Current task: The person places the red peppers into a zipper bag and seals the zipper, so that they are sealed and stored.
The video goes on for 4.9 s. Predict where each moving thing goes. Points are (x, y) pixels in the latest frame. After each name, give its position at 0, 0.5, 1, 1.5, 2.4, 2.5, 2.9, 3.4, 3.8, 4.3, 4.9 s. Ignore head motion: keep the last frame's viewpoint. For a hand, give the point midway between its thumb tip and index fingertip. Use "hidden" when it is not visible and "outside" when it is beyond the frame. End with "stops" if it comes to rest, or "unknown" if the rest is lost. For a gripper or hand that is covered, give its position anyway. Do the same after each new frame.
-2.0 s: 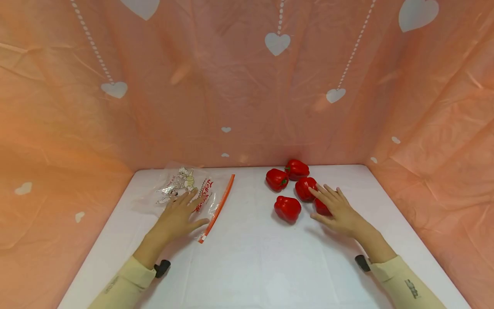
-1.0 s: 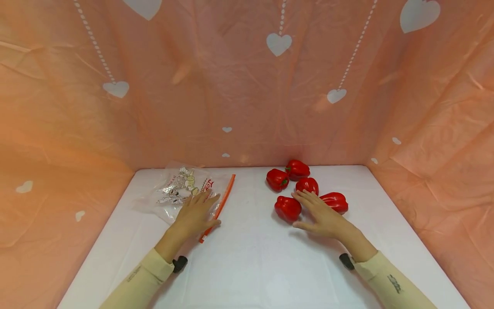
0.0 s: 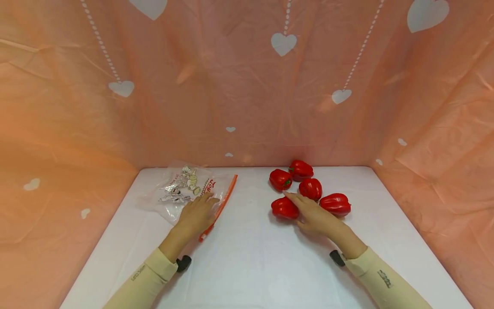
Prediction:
clear zipper bag with orange seal: (191, 199) (189, 198) (188, 198) (191, 199) (198, 200) (198, 200) (198, 200) (199, 200) (199, 201) (201, 201) (204, 201)
red bell pepper: (285, 209) (280, 208) (277, 209) (275, 209) (261, 209) (259, 208) (252, 207) (245, 206) (241, 207) (239, 211) (238, 214)
left hand: (213, 209) (208, 213) (211, 209) (215, 208) (222, 206) (223, 206) (224, 206) (224, 205) (225, 203) stops
right hand: (288, 210) (285, 210) (282, 210) (281, 210) (267, 211) (265, 210) (257, 208) (250, 208) (246, 208) (244, 209) (245, 212)

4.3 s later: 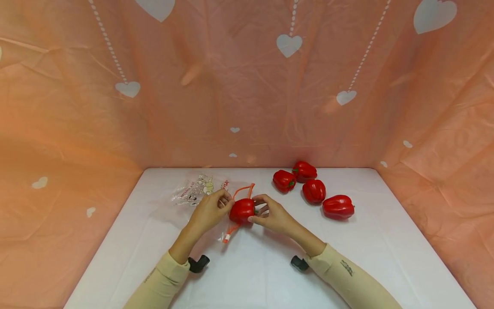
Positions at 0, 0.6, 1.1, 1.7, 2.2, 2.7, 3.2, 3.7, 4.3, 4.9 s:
red bell pepper: (242, 211) (242, 214) (240, 211) (235, 208) stops
right hand: (248, 210) (248, 213) (244, 210) (237, 207) (240, 208) (252, 207) (272, 206) (292, 205) (312, 203) (330, 200)

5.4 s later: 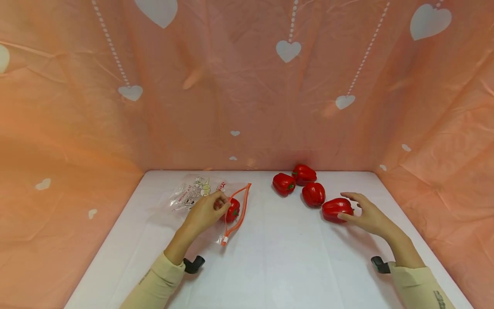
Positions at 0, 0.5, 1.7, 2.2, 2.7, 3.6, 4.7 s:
red bell pepper: (337, 210) (339, 210) (323, 210) (305, 212) (290, 214) (265, 219) (249, 221)
right hand: (337, 206) (341, 210) (329, 211) (311, 212) (296, 215) (272, 220) (255, 223)

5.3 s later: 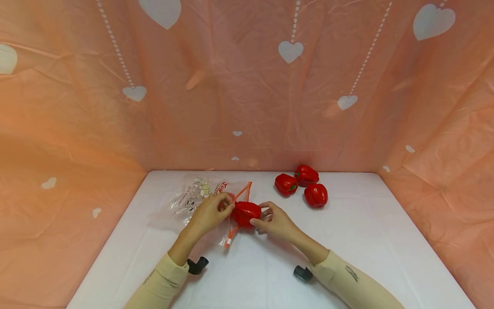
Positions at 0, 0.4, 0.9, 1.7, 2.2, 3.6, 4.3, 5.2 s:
red bell pepper: (225, 203) (219, 198) (218, 196) (205, 197) stops
red bell pepper: (246, 215) (244, 211) (242, 207) (232, 201) stops
right hand: (252, 215) (250, 212) (250, 210) (241, 205) (242, 207) (295, 197) (306, 194) (306, 194)

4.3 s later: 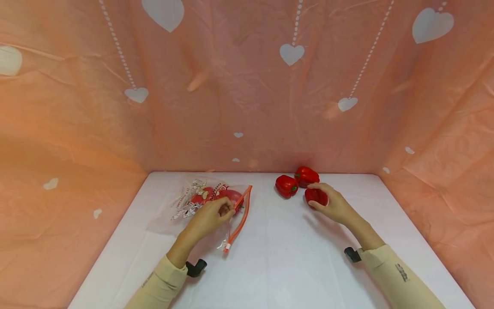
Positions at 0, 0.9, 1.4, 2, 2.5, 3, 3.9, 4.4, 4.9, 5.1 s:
red bell pepper: (316, 197) (316, 197) (316, 197) (316, 197) (308, 203) (294, 208) (266, 216) (250, 220) (244, 223) (242, 224)
right hand: (306, 195) (306, 195) (312, 196) (317, 197) (309, 203) (295, 209) (266, 216) (251, 221) (242, 223) (241, 223)

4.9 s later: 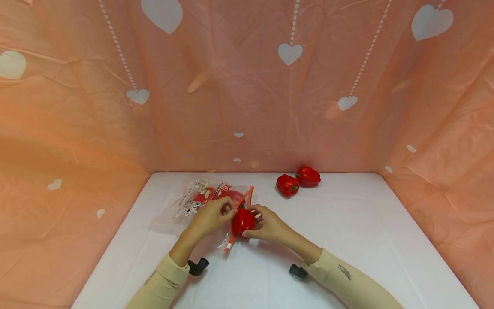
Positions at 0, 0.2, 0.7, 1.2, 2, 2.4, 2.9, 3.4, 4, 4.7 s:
red bell pepper: (244, 222) (242, 223) (239, 223) (233, 223) (229, 224) stops
right hand: (242, 223) (241, 223) (245, 224) (237, 224) (239, 219) (257, 211) (279, 200) (290, 191) (291, 187) (290, 186)

